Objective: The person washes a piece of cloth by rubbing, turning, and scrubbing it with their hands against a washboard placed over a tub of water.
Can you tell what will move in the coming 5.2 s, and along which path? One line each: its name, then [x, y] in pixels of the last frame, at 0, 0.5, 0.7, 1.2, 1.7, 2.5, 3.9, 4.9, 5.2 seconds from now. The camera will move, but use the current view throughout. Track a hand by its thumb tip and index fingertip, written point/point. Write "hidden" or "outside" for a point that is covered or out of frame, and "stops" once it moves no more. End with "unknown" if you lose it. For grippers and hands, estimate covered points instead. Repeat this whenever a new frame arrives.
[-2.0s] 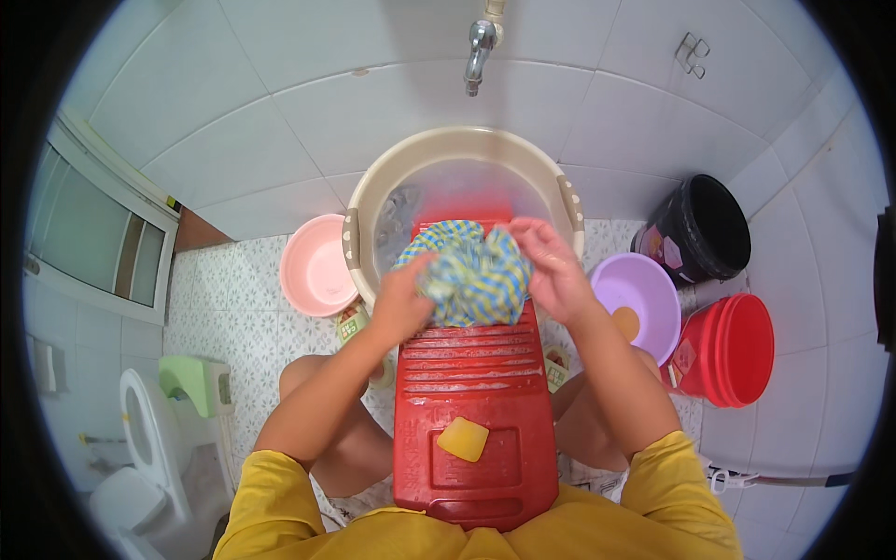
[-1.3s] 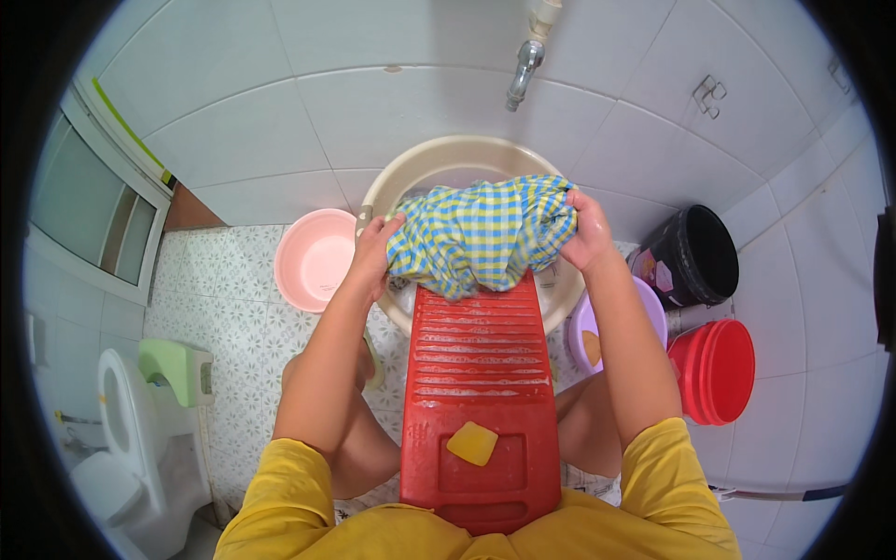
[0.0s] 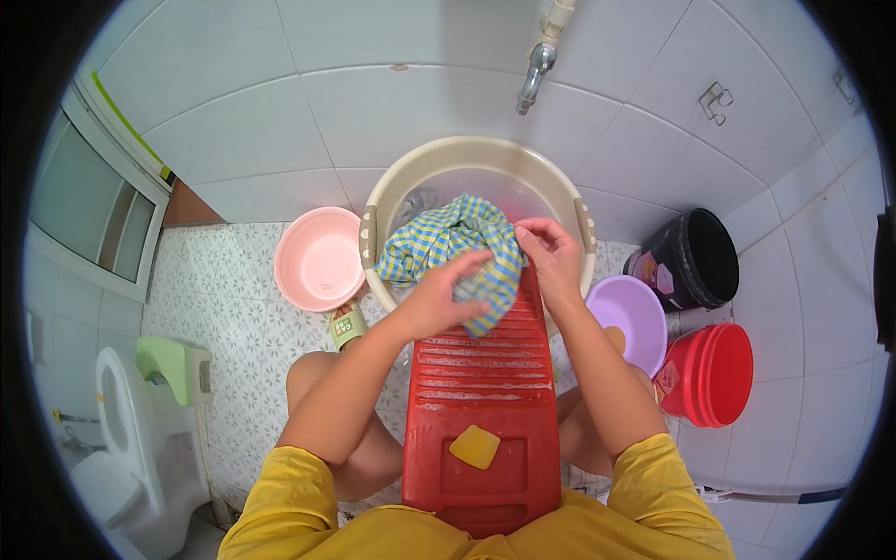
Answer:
blue and yellow checked cloth: [458, 252] [458, 248] [485, 243] [512, 207] [479, 284] [463, 267] [465, 291] [469, 263] [476, 290]
left hand: [483, 303]/[486, 258] [465, 296]/[468, 259] [468, 284]/[456, 213] [469, 168]/[479, 163] [426, 247]/[441, 224] [454, 263]/[448, 231] [452, 288]/[458, 268] [459, 259]/[443, 237] [449, 263]/[442, 242]
right hand: [516, 237]/[516, 226] [518, 287]/[523, 256] [532, 235]/[523, 210] [578, 216]/[560, 202] [527, 237]/[506, 223] [484, 248]/[481, 240] [474, 277]/[483, 248] [491, 289]/[492, 241] [515, 300]/[526, 250]

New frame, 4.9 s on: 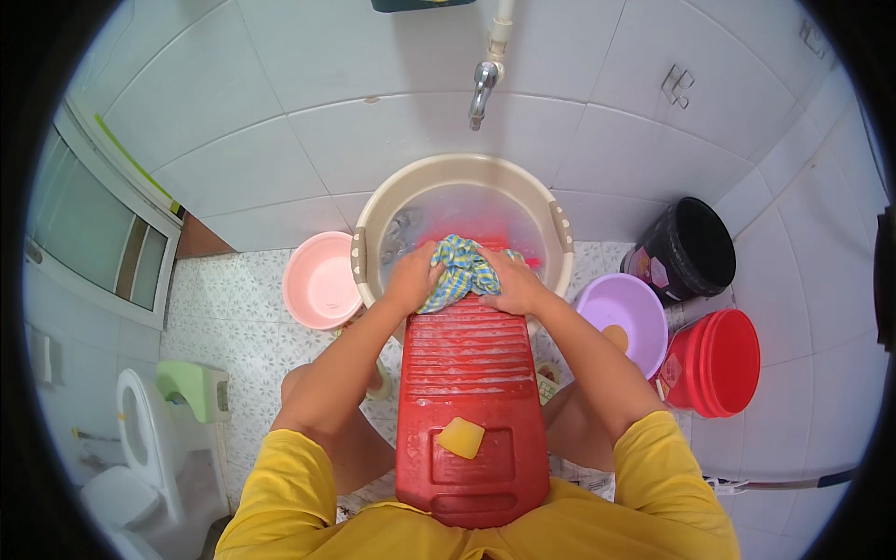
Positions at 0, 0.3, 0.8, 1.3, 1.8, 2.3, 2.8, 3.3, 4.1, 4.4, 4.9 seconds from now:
blue and yellow checked cloth: [459, 272] [462, 294] [472, 255] [467, 323] [464, 291] [465, 296] [462, 311] [464, 267] [460, 267] [462, 309] [463, 270]
left hand: [449, 268]/[434, 250] [433, 271]/[430, 253] [471, 274]/[462, 248] [462, 339]/[473, 302] [463, 282]/[465, 254] [460, 302]/[465, 269] [452, 332]/[467, 294] [456, 260]/[452, 235] [466, 271]/[463, 245] [453, 359]/[469, 318] [464, 299]/[460, 263]
right hand: [481, 294]/[479, 249] [500, 301]/[507, 254] [480, 260]/[491, 240] [479, 344]/[481, 311] [475, 279]/[472, 258] [475, 300]/[474, 275] [481, 326]/[476, 305] [469, 258]/[471, 243] [476, 270]/[475, 257] [488, 345]/[478, 321] [474, 294]/[473, 270]

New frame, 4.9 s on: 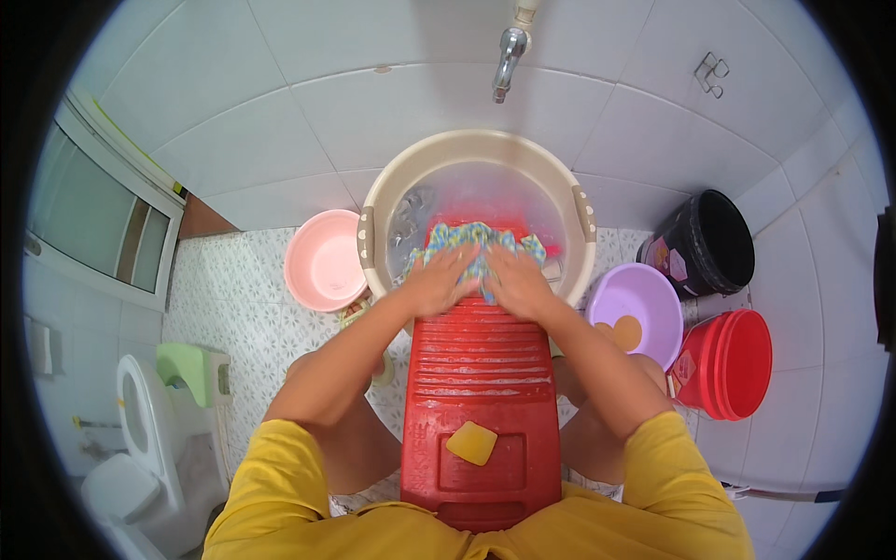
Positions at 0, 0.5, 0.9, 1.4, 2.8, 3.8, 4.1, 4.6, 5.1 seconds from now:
blue and yellow checked cloth: [479, 255] [482, 230] [474, 252] [506, 208] [532, 218] [509, 208] [490, 255] [479, 282] [476, 264]
left hand: [479, 287]/[476, 247] [493, 253]/[484, 219] [460, 230]/[459, 203] [485, 221]/[498, 176] [485, 243]/[473, 221] [468, 181]/[480, 192] [475, 236]/[487, 226] [455, 330]/[466, 300] [465, 255]/[466, 220]
right hand: [490, 281]/[489, 255] [491, 248]/[496, 224] [514, 237]/[517, 220] [544, 224]/[545, 203] [538, 223]/[543, 216] [528, 173]/[511, 169] [521, 239]/[530, 211] [498, 234]/[478, 251] [470, 243]/[475, 229]

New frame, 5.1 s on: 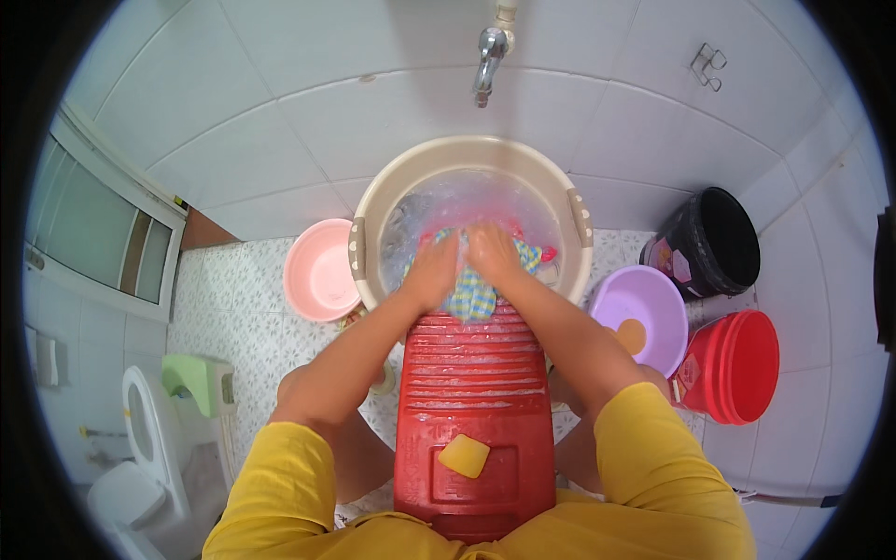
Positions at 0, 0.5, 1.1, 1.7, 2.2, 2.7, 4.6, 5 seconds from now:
blue and yellow checked cloth: [470, 273] [474, 305] [488, 201] [497, 210] [510, 215] [510, 223] [474, 272] [473, 307]
left hand: [458, 264]/[459, 228] [461, 321]/[458, 280] [459, 198]/[460, 171] [475, 253]/[448, 223] [454, 250]/[441, 244] [446, 254]/[422, 243] [461, 255]/[461, 227] [469, 350]/[468, 301]
right hand: [464, 251]/[469, 237] [473, 321]/[480, 281] [508, 189]/[510, 173] [516, 215]/[531, 210] [526, 232]/[519, 198] [537, 234]/[535, 227] [477, 247]/[481, 230] [477, 349]/[469, 329]

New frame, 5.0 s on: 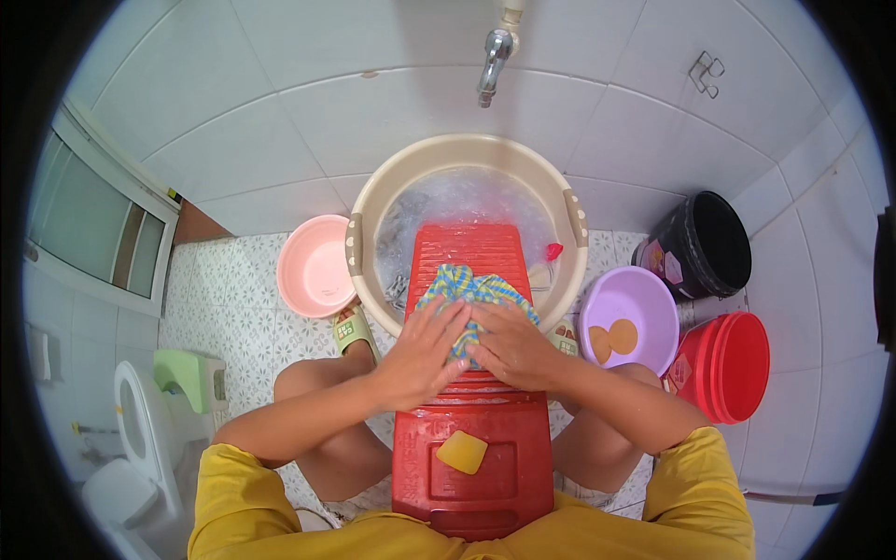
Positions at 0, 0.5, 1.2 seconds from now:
blue and yellow checked cloth: [468, 305] [444, 264] [463, 304]
left hand: [464, 349]/[462, 299] [447, 222]/[434, 203] [460, 307]/[451, 269]
right hand: [472, 347]/[463, 327] [455, 253]/[456, 232] [462, 318]/[474, 283]

